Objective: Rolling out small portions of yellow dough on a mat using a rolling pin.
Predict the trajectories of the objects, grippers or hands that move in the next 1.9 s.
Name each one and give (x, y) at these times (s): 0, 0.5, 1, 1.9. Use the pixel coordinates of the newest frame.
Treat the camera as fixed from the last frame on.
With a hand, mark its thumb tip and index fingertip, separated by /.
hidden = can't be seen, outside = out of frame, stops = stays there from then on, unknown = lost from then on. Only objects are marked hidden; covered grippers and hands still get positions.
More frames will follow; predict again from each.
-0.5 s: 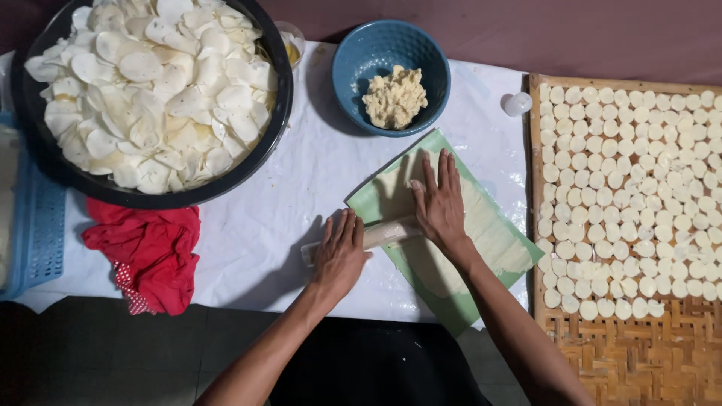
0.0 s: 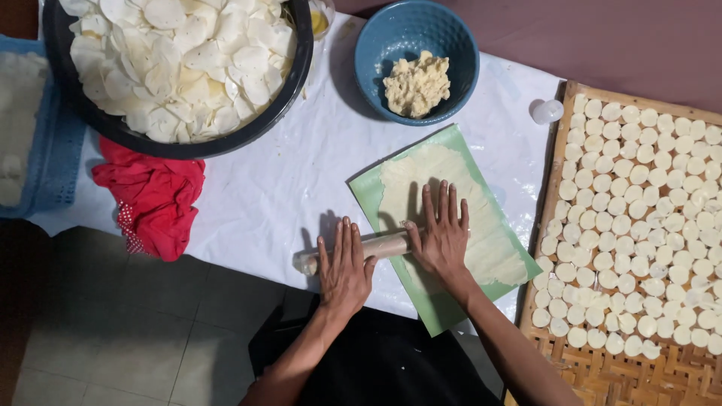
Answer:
wooden rolling pin: (378, 247) (380, 256) (376, 204) (399, 173)
left hand: (375, 254)/(355, 225) (376, 276)/(349, 245) (355, 217)/(354, 193) (393, 175)/(372, 154)
right hand: (405, 221)/(426, 185) (406, 246)/(426, 208) (428, 175)/(450, 151) (458, 92)/(465, 85)

